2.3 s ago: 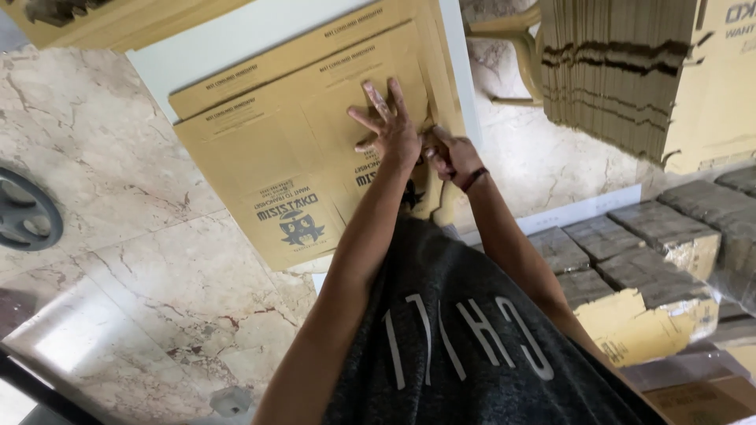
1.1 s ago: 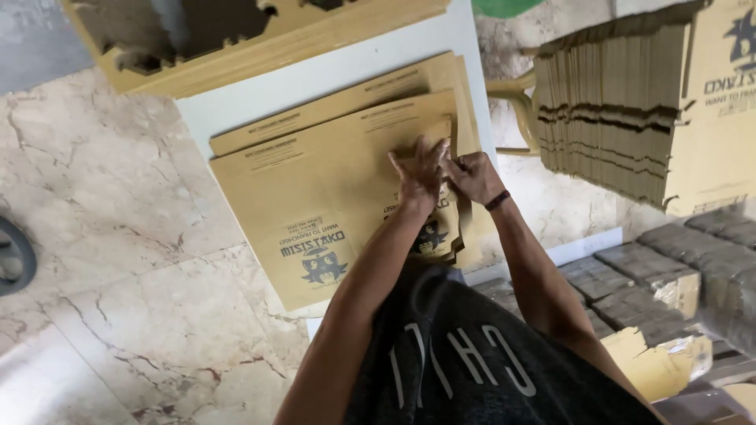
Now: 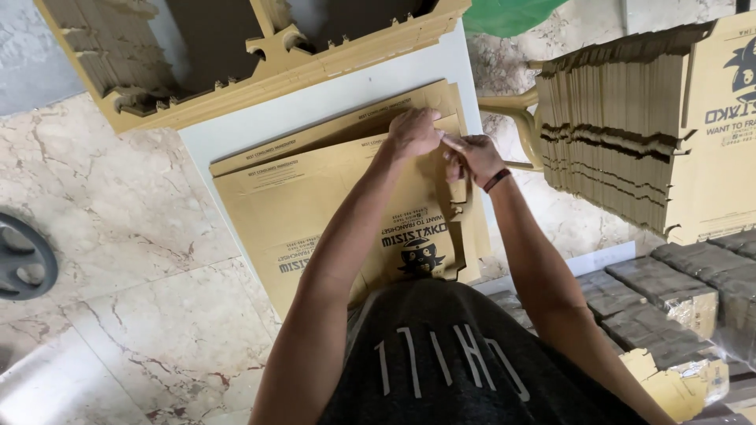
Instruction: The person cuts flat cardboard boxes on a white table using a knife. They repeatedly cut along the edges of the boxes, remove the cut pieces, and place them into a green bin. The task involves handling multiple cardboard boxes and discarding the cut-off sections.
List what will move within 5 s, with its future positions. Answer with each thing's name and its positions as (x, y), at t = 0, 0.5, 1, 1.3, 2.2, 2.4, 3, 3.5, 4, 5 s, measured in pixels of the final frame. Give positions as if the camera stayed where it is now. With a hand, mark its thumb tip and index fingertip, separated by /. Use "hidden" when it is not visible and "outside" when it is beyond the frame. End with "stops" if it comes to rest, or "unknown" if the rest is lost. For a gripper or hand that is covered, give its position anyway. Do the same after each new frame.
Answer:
left hand: (438, 135)/(437, 128) (432, 145)/(439, 128) (438, 144)/(444, 141) (439, 147)/(448, 137) (383, 184)/(406, 152) (388, 179)/(407, 149) (388, 179)/(403, 152) (381, 185)/(404, 152) (370, 197)/(400, 169) (349, 275)/(368, 244)
right hand: (440, 136)/(447, 156) (438, 132)/(441, 147) (441, 143)/(451, 166) (432, 147)/(443, 175) (362, 173)/(383, 187) (368, 178)/(391, 188) (387, 149)/(398, 172) (447, 120)/(438, 135) (505, 254)/(503, 251) (355, 294)/(368, 300)

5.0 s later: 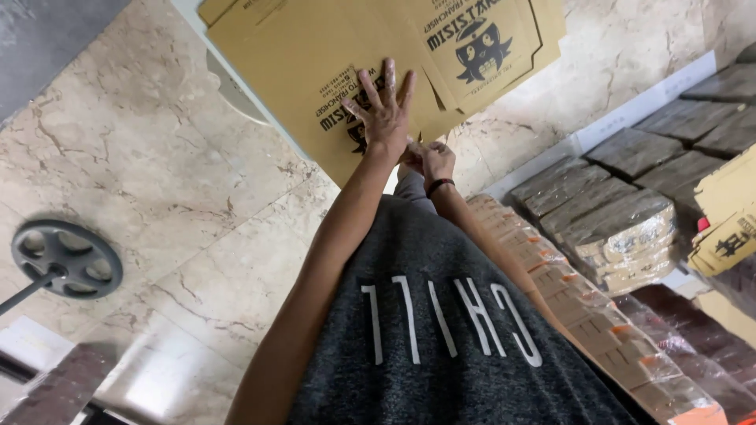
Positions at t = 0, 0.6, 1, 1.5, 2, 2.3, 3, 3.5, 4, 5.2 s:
printed die-cut cardboard sheet bundle: (384, 50) (394, 50) (389, 43) (389, 23) (403, 2) (386, 24) (383, 17) (385, 18) (377, 12) (369, 14)
left hand: (398, 124)/(411, 69) (370, 125)/(397, 74) (379, 131)/(375, 88) (329, 143)/(343, 152) (347, 119)/(351, 122) (313, 118)/(332, 130) (301, 123)/(327, 134) (297, 112)/(327, 120) (289, 104)/(325, 118) (272, 61)/(304, 70)
right hand: (411, 145)/(427, 147) (371, 177)/(371, 193) (360, 170)/(358, 163) (380, 174)/(398, 181) (360, 134)/(382, 129) (351, 127)/(371, 131) (308, 121)/(344, 127) (312, 126)/(348, 118) (289, 106)/(331, 115) (256, 93)/(280, 93)

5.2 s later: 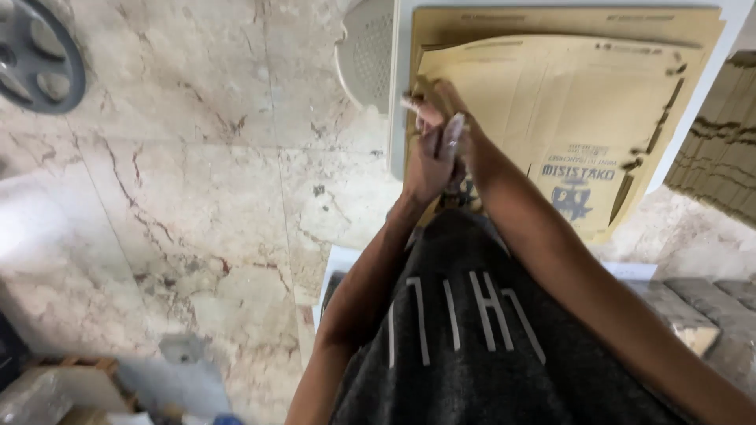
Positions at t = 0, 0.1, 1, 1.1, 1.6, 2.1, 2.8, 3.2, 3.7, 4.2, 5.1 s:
printed die-cut cardboard sheet bundle: (537, 136) (536, 131) (526, 138) (529, 141) (523, 136) (535, 139) (542, 139) (531, 138) (528, 142) (536, 126) (551, 126)
left hand: (457, 119)/(468, 138) (436, 127)/(451, 144) (448, 212)/(452, 218) (445, 210)/(453, 224) (414, 181)/(407, 170) (517, 139)/(499, 78) (494, 146)/(502, 85) (492, 154)/(492, 97) (492, 154)/(496, 101) (493, 135)/(515, 81) (505, 163)/(531, 130)
right hand: (395, 102)/(410, 114) (404, 107)/(414, 101) (532, 177)/(519, 207) (526, 178)/(521, 206) (507, 185)/(503, 196) (517, 196)/(511, 206) (535, 170)/(522, 185) (517, 165)/(506, 184) (525, 164)/(511, 177) (523, 153)/(506, 164) (534, 162)/(524, 180)

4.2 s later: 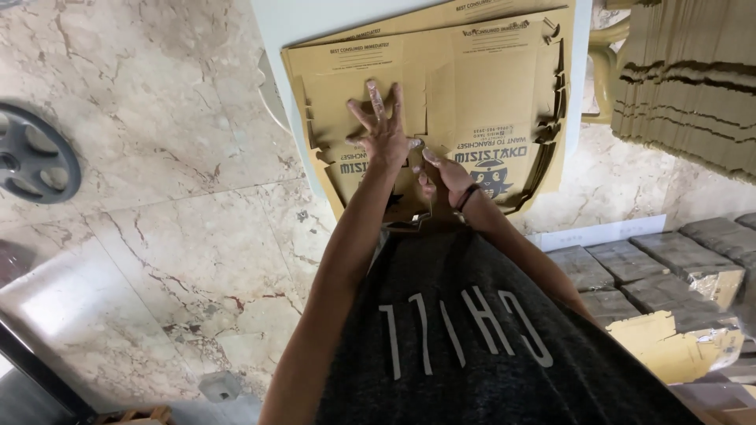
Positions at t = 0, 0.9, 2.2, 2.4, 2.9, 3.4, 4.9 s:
left hand: (393, 137)/(392, 84) (403, 163)/(416, 127) (453, 132)/(449, 152) (437, 138)/(452, 157) (461, 143)/(460, 140) (430, 136)/(445, 140) (447, 155)/(422, 154)
right hand: (425, 148)/(414, 161) (427, 157)/(422, 176) (448, 145)/(466, 162) (449, 149)/(470, 164) (436, 137)/(463, 140) (437, 141)/(459, 142) (560, 161)/(581, 155)

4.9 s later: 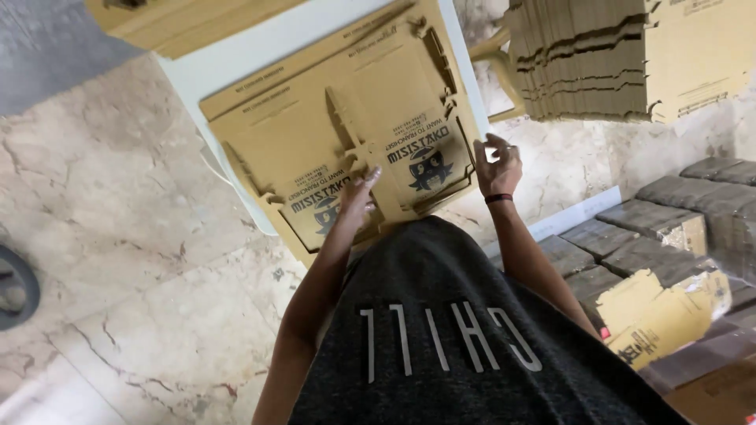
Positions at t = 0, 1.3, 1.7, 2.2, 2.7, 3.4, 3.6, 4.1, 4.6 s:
printed die-cut cardboard sheet bundle: (352, 142) (343, 150) (348, 135) (352, 132) (353, 134) (356, 134) (371, 142) (377, 131) (364, 122)
left hand: (378, 164)/(361, 172) (384, 170)/(375, 174) (382, 169)/(369, 172) (381, 171)/(371, 174) (376, 175)/(364, 176) (352, 177)/(336, 160) (423, 151)/(396, 138) (465, 124)/(426, 110) (286, 96)/(268, 65)
right hand: (474, 140)/(490, 131) (409, 193)/(411, 184) (464, 163)/(479, 149) (465, 156)/(476, 148) (470, 157)/(478, 150) (454, 158)/(465, 129) (435, 180)/(438, 153) (485, 174)/(502, 159) (413, 205)/(416, 209)

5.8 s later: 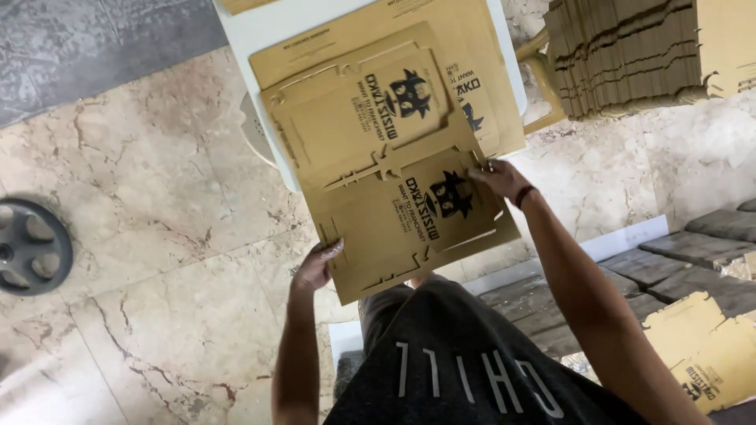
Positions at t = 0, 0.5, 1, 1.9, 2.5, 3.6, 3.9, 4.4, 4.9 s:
printed die-cut cardboard sheet bundle: (387, 168) (391, 134) (379, 114) (378, 93) (388, 92) (385, 92) (384, 92) (386, 87) (393, 85)
left hand: (340, 241)/(340, 234) (398, 232)/(424, 224) (372, 212)/(374, 200) (485, 143)/(452, 89) (466, 139)/(459, 88) (476, 151)/(463, 94) (467, 149)/(463, 93) (468, 148)/(464, 101) (461, 139)/(466, 99)
right hand: (470, 170)/(476, 170) (506, 42)/(538, 14) (477, 185)/(485, 185) (490, 159)/(489, 160) (483, 156)/(490, 153) (487, 135)/(487, 161) (478, 142)/(487, 163) (474, 148)/(487, 164) (491, 135)/(482, 156)

